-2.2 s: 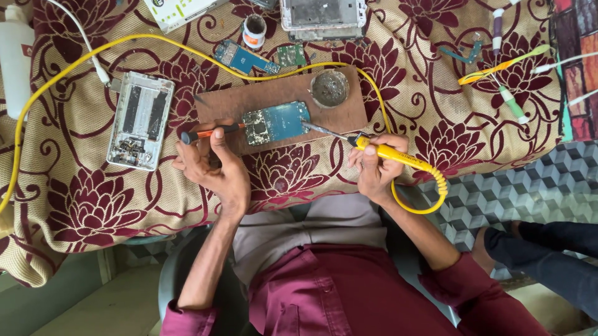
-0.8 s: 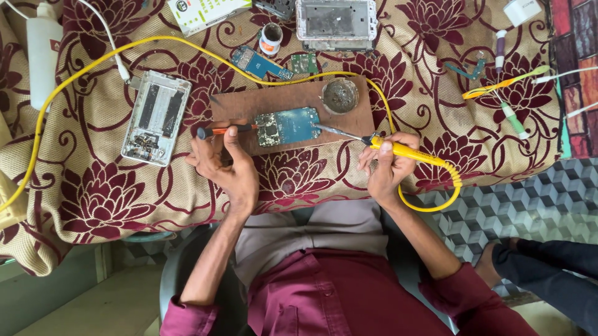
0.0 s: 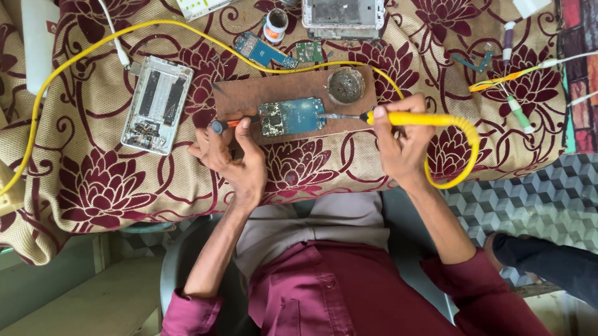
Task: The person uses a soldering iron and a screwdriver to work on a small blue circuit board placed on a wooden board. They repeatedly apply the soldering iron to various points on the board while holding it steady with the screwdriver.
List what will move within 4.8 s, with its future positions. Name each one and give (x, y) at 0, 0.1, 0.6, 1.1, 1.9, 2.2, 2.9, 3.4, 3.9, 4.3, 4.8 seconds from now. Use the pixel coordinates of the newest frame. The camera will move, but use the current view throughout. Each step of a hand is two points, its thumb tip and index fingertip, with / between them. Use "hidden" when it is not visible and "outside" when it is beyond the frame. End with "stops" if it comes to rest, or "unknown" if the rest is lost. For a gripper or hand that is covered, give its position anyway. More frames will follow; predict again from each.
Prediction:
yellow soldering iron: (389, 118) (389, 110) (396, 109) (391, 143) (381, 152) (384, 151) (378, 156) (378, 156) (379, 151) (402, 120) (385, 136)
left hand: (245, 121)/(240, 131) (244, 120)/(239, 129) (245, 118)/(240, 126) (239, 121)/(239, 118) (240, 122)/(240, 120) (239, 120)/(235, 122) (238, 119)/(234, 121) (239, 119)/(235, 120) (241, 119)/(234, 125) (242, 121)/(238, 121) (233, 120)/(232, 117)
right hand: (379, 109)/(389, 112) (379, 100)/(390, 107) (399, 99)/(397, 107) (391, 144)/(398, 136) (375, 156)/(390, 147) (382, 155)/(395, 150) (374, 159)/(389, 150) (372, 160)/(387, 152) (374, 156)/(389, 146) (416, 123)/(407, 114) (390, 141)/(391, 133)

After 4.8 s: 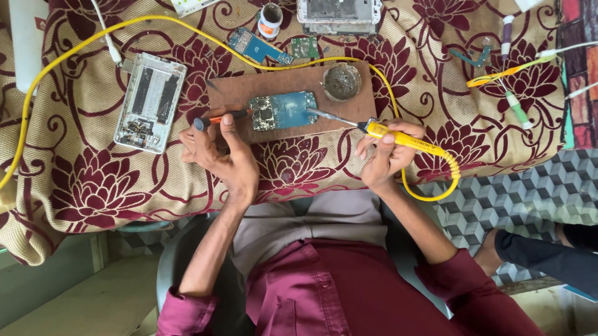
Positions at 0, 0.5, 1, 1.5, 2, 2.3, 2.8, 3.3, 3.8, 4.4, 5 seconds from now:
yellow soldering iron: (383, 133) (381, 132) (365, 152) (363, 159) (367, 157) (360, 161) (360, 155) (371, 144) (432, 97) (456, 83) (447, 74)
right hand: (388, 137)/(389, 129) (387, 133)/(389, 129) (362, 156)/(376, 147) (361, 163)/(376, 157) (366, 161)/(380, 155) (358, 166)/(369, 159) (358, 161)/(371, 155) (372, 152)/(381, 139) (443, 99)/(436, 90) (478, 86)/(459, 79) (466, 84)/(449, 70)

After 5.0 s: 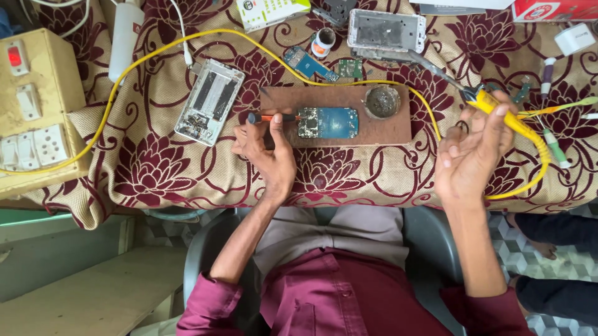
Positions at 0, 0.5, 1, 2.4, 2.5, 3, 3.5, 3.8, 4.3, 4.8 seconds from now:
yellow soldering iron: (490, 104) (480, 108) (469, 119) (455, 102) (451, 104) (461, 114) (439, 145) (431, 153) (395, 158) (391, 155)
right hand: (509, 113)/(492, 100) (485, 118)/(486, 107) (479, 112)/(468, 113) (462, 90)/(458, 102) (456, 92)/(453, 104) (470, 106)/(461, 115) (451, 140)/(442, 141) (438, 150)/(440, 149) (399, 163)/(403, 155) (392, 156)/(398, 151)

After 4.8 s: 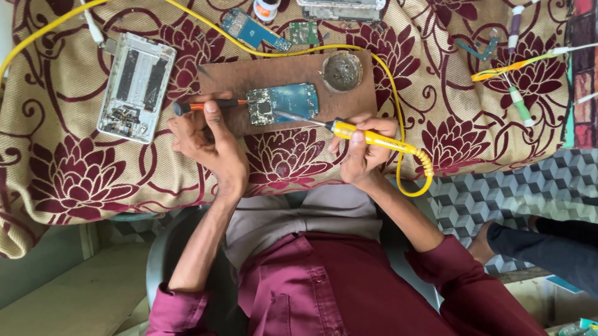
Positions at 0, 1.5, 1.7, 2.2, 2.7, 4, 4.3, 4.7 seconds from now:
yellow soldering iron: (353, 133) (344, 89) (342, 92) (345, 91) (342, 93) (345, 92) (344, 112) (341, 115)
right hand: (355, 134)/(361, 127) (336, 78)/(345, 85) (334, 82)/(343, 87) (338, 82)/(346, 87) (335, 85)/(341, 89) (337, 85)/(339, 86) (336, 104)/(341, 108) (329, 108)/(334, 113)

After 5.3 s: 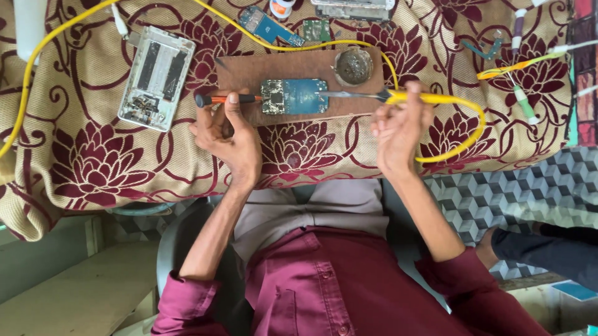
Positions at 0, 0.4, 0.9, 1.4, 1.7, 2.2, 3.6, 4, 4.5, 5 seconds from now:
yellow soldering iron: (404, 97) (413, 117) (422, 117) (400, 126) (401, 123) (401, 123) (398, 124) (399, 122) (398, 102) (393, 104)
right hand: (416, 90)/(404, 92) (425, 114)/(421, 107) (443, 111)/(428, 110) (412, 123)/(410, 120) (415, 123)/(414, 120) (413, 123)/(412, 120) (409, 121)/(410, 120) (413, 115)/(414, 115) (408, 90)/(415, 91) (401, 91)/(409, 98)

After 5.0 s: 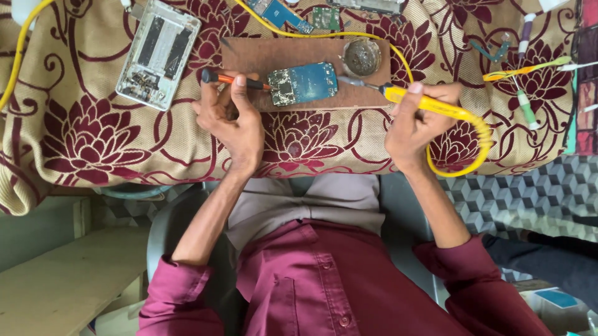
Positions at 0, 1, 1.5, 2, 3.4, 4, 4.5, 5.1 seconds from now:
yellow soldering iron: (404, 97) (413, 103) (408, 109) (404, 115) (409, 109) (399, 113) stops
left hand: (241, 76)/(234, 72) (237, 77)/(232, 72) (237, 78)/(231, 72) (233, 75)/(229, 71) (229, 73)/(225, 66) stops
right hand: (413, 85)/(420, 92) (437, 98)/(426, 99) (428, 104)/(423, 107) (421, 109)/(426, 110) (429, 105)/(424, 107) (413, 108)/(415, 107) (416, 108)/(417, 106) (423, 111)/(421, 108)

